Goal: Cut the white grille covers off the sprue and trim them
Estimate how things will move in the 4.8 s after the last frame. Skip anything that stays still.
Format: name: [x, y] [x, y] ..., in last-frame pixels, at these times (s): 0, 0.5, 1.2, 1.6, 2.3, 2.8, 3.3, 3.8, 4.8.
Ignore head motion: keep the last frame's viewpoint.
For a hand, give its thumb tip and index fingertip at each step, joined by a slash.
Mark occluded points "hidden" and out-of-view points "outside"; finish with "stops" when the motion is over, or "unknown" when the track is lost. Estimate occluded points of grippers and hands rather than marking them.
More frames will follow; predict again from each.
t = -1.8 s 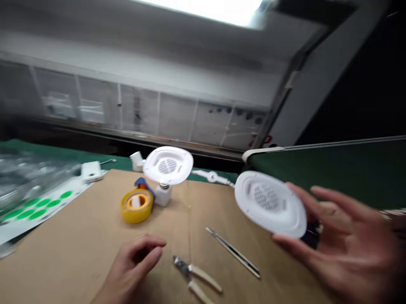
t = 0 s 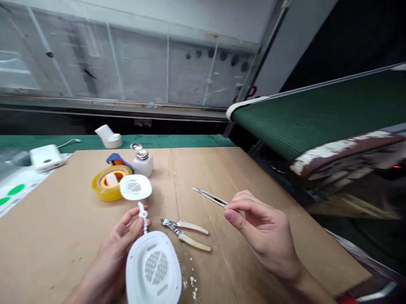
white oval grille cover: [154, 269] [164, 286] [178, 262] [177, 215] [178, 219] [179, 220] [170, 227] [193, 218] [107, 118]
white oval grille cover: [136, 187] [161, 198] [124, 197] [88, 213] [91, 211] [92, 212] [92, 214] [124, 194] [102, 206]
white plastic sprue: [144, 216] [161, 240] [157, 235] [132, 218] [133, 218] [142, 218] [144, 218] [165, 206] [105, 168]
left hand: [151, 221]/[143, 207] [168, 247]/[164, 228] [152, 242]/[151, 228] [140, 219]/[129, 212] [142, 218]/[131, 212] [145, 218]/[134, 215] [143, 222]/[137, 218] [156, 249]/[157, 226] [120, 207]/[106, 188]
right hand: [226, 211]/[226, 214] [284, 197]/[278, 180] [221, 185]/[225, 190] stops

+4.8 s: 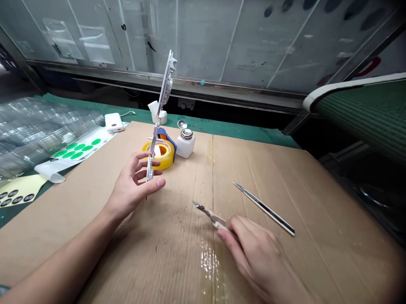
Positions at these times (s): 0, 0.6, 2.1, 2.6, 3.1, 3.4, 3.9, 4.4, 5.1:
white oval grille cover: [167, 83] [228, 116] [324, 210] [331, 239] [327, 251] [324, 228] [205, 213] [205, 213] [189, 169]
white oval grille cover: [150, 171] [164, 190] [185, 217] [186, 220] [186, 220] [185, 219] [119, 226] [117, 205] [117, 205]
white plastic sprue: [155, 138] [184, 163] [222, 213] [222, 223] [223, 226] [222, 218] [169, 222] [169, 222] [210, 151]
cream-handled side cutters: [214, 220] [225, 228] [217, 247] [216, 251] [215, 252] [215, 250] [163, 298] [265, 230] [285, 217]
left hand: [165, 177]/[154, 156] [185, 212]/[170, 170] [208, 269]/[200, 192] [208, 269]/[202, 195] [208, 259]/[202, 197] [204, 274]/[199, 198] [132, 264]/[136, 201] [177, 193]/[199, 184] [202, 184]/[194, 151]
right hand: [225, 229]/[234, 244] [244, 240]/[219, 240] [209, 260]/[196, 248] [207, 262]/[195, 242] [207, 261]/[197, 239] [199, 257]/[193, 262] outside [246, 219]/[232, 214] [269, 226]/[249, 206]

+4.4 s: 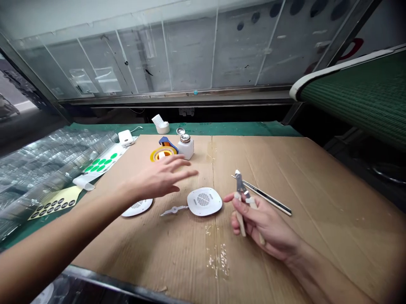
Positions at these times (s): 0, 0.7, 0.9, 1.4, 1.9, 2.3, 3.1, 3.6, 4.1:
white oval grille cover: [204, 201] [186, 165] [191, 183] [195, 192] [198, 196] [198, 196] [195, 196] [187, 192] [170, 175]
white plastic sprue: [174, 209] [200, 150] [212, 174] [226, 191] [232, 200] [233, 199] [225, 190] [198, 188] [146, 219]
cream-handled side cutters: [246, 203] [255, 192] [229, 218] [224, 225] [226, 228] [225, 227] [222, 222] [218, 211] [233, 208]
left hand: [180, 187]/[196, 178] [197, 176]/[189, 152] [206, 197]/[192, 169] [210, 211]/[197, 176] [213, 215]/[200, 179] [213, 217]/[201, 178] [210, 214]/[201, 179] [200, 205]/[196, 177] [164, 166]/[176, 155]
right hand: [230, 197]/[225, 198] [246, 199]/[236, 189] [234, 243]/[215, 214] [220, 239]/[216, 234] [222, 236]/[210, 214] [224, 240]/[211, 211] [208, 224]/[211, 230] [202, 212]/[209, 223] [225, 213]/[229, 200]

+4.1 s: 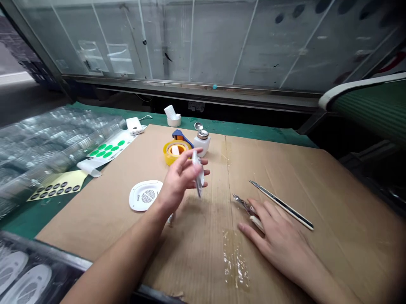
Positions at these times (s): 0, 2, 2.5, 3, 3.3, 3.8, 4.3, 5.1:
white oval grille cover: [198, 172] hidden [212, 211] [220, 232] [222, 232] [224, 234] [223, 239] [223, 239]
white plastic sprue: [171, 220] outside [358, 226] [305, 203] stops
slim metal utility knife: [282, 204] [282, 204] [284, 197] [279, 222] [275, 232] [275, 236] [275, 233] [267, 232]
right hand: [246, 218]/[247, 204] outside [268, 192]/[269, 191] [265, 222]/[255, 221] [251, 239]/[262, 244] [249, 243]/[259, 247] [251, 239]/[267, 247] [245, 239]/[259, 247]

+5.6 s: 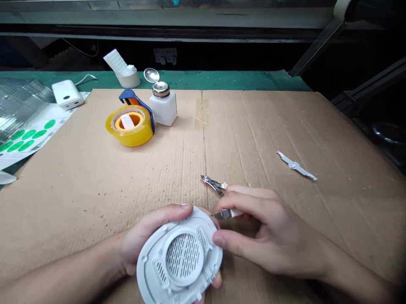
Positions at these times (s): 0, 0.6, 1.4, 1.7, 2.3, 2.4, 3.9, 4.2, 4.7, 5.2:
white oval grille cover: [180, 257] [178, 263] [181, 261] [185, 258] [181, 262] [181, 262] [178, 267] [178, 269] [181, 277] [138, 177]
slim metal utility knife: [244, 209] [282, 180] [255, 208] [251, 204] [253, 205] [250, 204] [256, 213] [254, 213] [253, 210] [275, 183]
left hand: [194, 202]/[220, 236] [191, 205]/[223, 245] [195, 202]/[221, 249] [195, 200]/[218, 258] [192, 201]/[219, 257] [185, 200]/[219, 252] [191, 206]/[222, 248] [190, 207]/[222, 258] [195, 219]/[225, 275] [157, 197]/[153, 153]
right hand: [215, 231]/[221, 223] [255, 174]/[241, 157] [215, 230]/[218, 206] [210, 222]/[216, 205] [213, 224]/[216, 202] [213, 221]/[215, 203] [221, 242]/[231, 237] [218, 240]/[233, 241] [217, 217]/[223, 217] [241, 178]/[239, 170]

